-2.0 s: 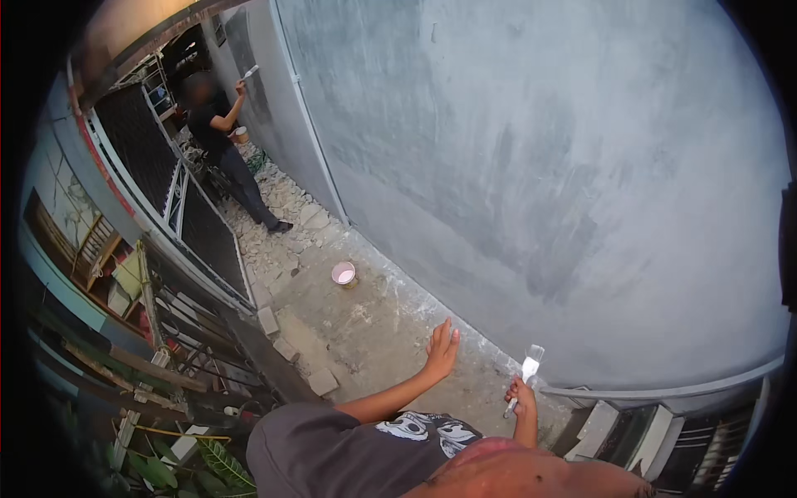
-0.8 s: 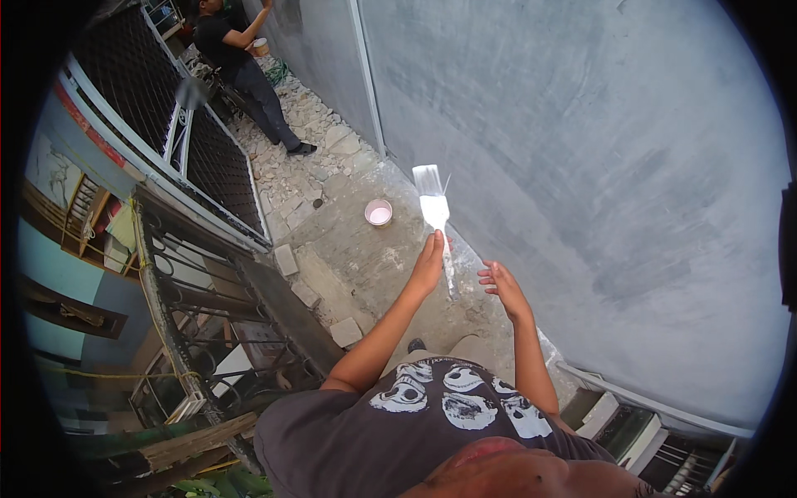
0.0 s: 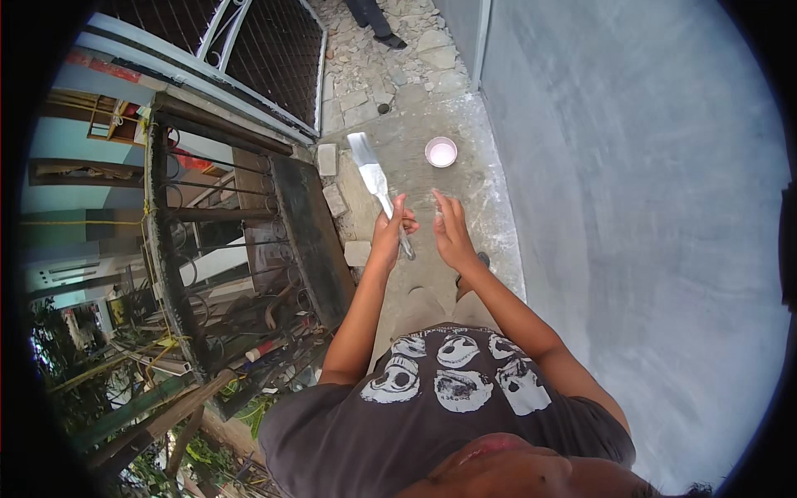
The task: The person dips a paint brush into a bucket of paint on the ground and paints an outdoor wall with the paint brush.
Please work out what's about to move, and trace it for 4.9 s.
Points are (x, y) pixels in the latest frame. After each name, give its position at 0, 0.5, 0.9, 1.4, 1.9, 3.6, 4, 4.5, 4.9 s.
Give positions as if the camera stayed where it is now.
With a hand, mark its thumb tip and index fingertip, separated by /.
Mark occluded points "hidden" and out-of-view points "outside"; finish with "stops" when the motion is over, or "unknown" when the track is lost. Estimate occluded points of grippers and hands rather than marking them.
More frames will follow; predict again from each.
white paint brush: (380, 193) (389, 202) (442, 161) (452, 160) (448, 153) (446, 156) (448, 167) stops
left hand: (390, 200)/(403, 199) (395, 195)/(407, 203) (450, 164)/(465, 180) (409, 224)/(409, 236) (439, 233)/(431, 237) (434, 245)/(427, 249) stops
right hand: (433, 217)/(435, 197) (465, 217)/(468, 225) (459, 170)/(448, 186) (455, 169)/(462, 170) (454, 163)/(456, 162) (449, 166)/(451, 162) (453, 173)/(453, 171) (450, 169)/(453, 169) (456, 172)/(456, 169)

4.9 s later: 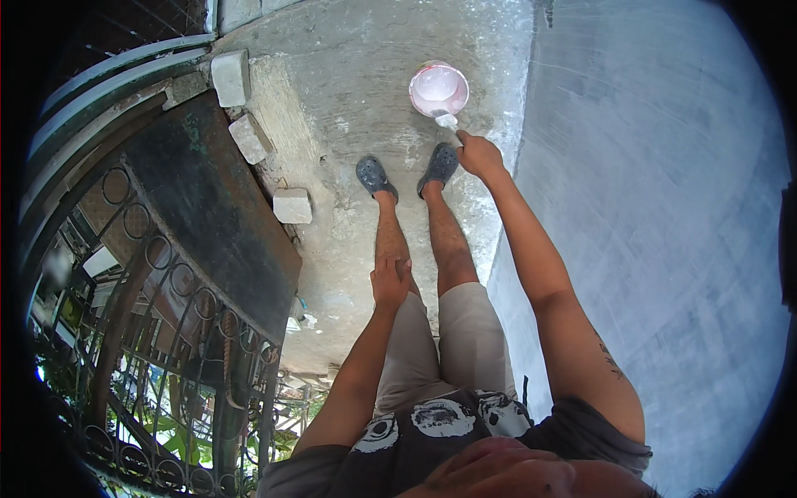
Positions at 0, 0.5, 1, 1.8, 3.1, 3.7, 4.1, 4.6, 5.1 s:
white paint brush: (452, 126) (463, 119) (467, 129) (459, 124) (467, 125) (494, 137) (575, 272) (561, 388) (475, 414)
left hand: (409, 264)/(398, 259) (413, 262)/(401, 257) (408, 264)/(397, 259) (410, 264)/(399, 259) (408, 265)/(397, 260) (401, 263)/(390, 258) (346, 256)/(337, 245) (321, 252)/(310, 238) (426, 344)/(421, 321)
right hand: (461, 151)/(459, 135) (474, 136)/(479, 124) (486, 147)/(480, 156) (473, 153)/(467, 136) (485, 146)/(482, 142) (521, 167)/(514, 164) (599, 335)/(586, 341) (567, 397)/(571, 375) (479, 418)/(478, 415)

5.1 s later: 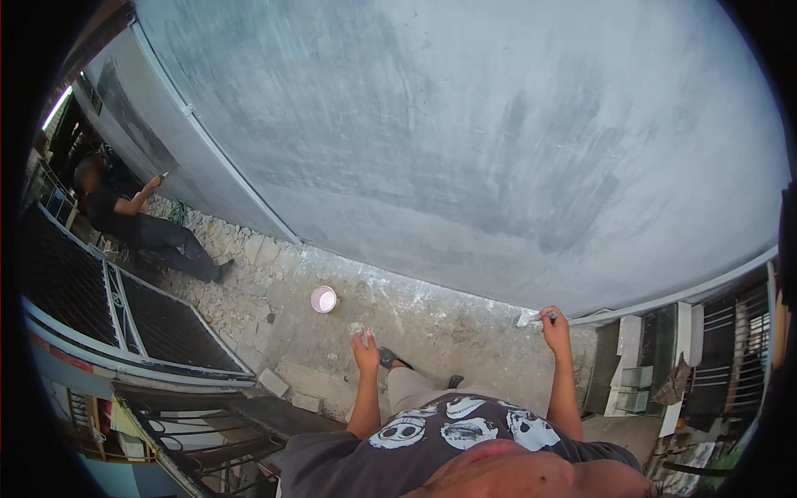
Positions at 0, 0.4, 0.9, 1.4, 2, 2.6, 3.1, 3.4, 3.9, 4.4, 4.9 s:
white paint brush: (536, 317) (593, 304) (591, 320) (597, 310) (584, 299) outside outside outside (381, 60) outside outside
left hand: (369, 333)/(362, 333) (337, 320)/(315, 315) (211, 360)/(166, 366) (192, 417)/(150, 396) (199, 338)/(173, 335) (175, 288)/(164, 279) (165, 288)/(158, 280) (164, 288)/(157, 281) (162, 281)/(162, 273) (171, 272)/(171, 264) (176, 273)/(178, 265)
right hand: (540, 312)/(542, 313) (601, 307)/(602, 303) (607, 306)/(606, 306) (612, 310)/(614, 306) (590, 298)/(597, 290) outside unknown

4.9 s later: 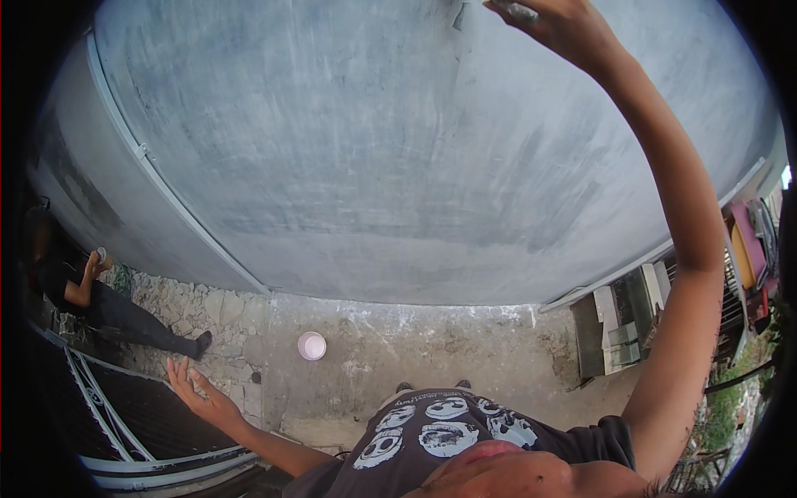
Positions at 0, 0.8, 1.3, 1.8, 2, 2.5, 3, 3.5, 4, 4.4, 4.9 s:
white paint brush: (511, 9) (484, 148) (469, 207) (547, 49) (488, 168) (553, 70) (576, 73) (517, 135) (485, 163) (566, 113) (460, 211)
left hand: (190, 372)/(184, 360) (212, 355)/(208, 343) (225, 353)/(223, 339) (229, 344)/(226, 330) unknown
right hand: (508, 15)/(494, 3) outside (494, 220)/(491, 216) (554, 60)/(541, 41) (514, 188)/(501, 184) (565, 101)/(556, 87) (567, 61)/(560, 49) (535, 158)/(523, 150) (510, 205)/(498, 201) (575, 103)/(562, 83) (470, 239)/(465, 232)

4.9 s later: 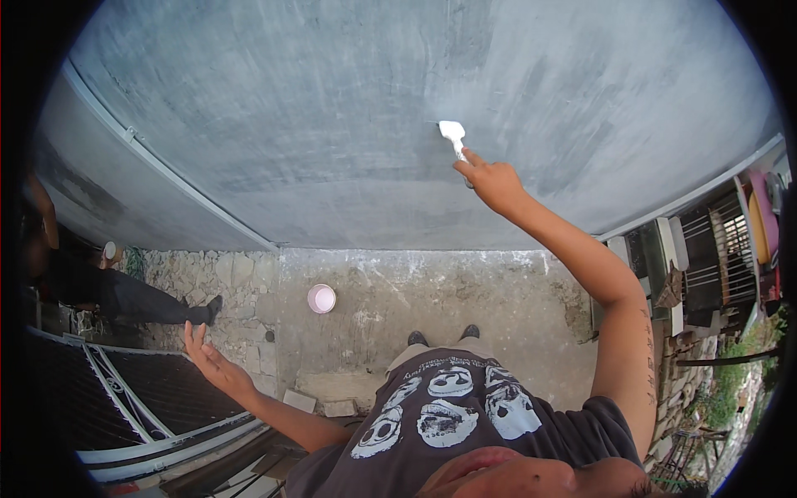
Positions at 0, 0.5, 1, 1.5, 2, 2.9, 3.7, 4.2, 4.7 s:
white paint brush: (458, 147) (470, 157) (530, 42) (518, 44) (500, 171) (533, 103) (619, 82) (534, 135) (529, 105)
left hand: (201, 347)/(192, 326) (209, 336)/(208, 317) (212, 314)/(215, 296) (205, 304)/(207, 285) (220, 306)/(223, 290) (237, 292)/(243, 275) (246, 282)/(251, 264) (246, 288)/(250, 271) (269, 284)/(272, 266)
right hand: (471, 177)/(465, 170) (488, 196)/(480, 186) (539, 86)/(533, 73) (538, 89)/(528, 76) (522, 206)/(510, 197) (548, 141)/(536, 127) (616, 71)/(604, 51) (551, 167)/(534, 154) (546, 154)/(529, 133)

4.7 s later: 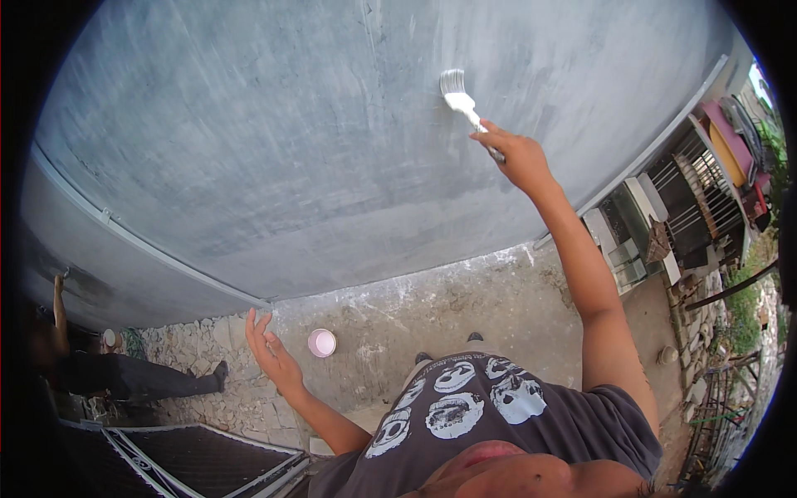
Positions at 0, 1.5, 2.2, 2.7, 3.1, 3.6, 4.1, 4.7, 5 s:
white paint brush: (470, 113) (517, 225) (468, 38) (460, 173) (451, 67) (463, 164) (456, 28) (454, 161) (433, 30)
left hand: (268, 333)/(268, 317) (507, 228)/(508, 218) (470, 73)/(474, 79) (457, 192)/(458, 186) (445, 86)/(451, 86) (458, 181)/(462, 172) (452, 48)/(460, 47) (453, 174)/(458, 165) (433, 56)/(442, 51)
right hand: (497, 154)/(476, 139) (531, 239)/(524, 224) (571, 229)/(567, 242) (566, 238)/(564, 254) (556, 244)/(556, 259) (561, 245)/(561, 261) (556, 242)/(556, 258) (552, 246)/(554, 261) (542, 238)/(543, 253)

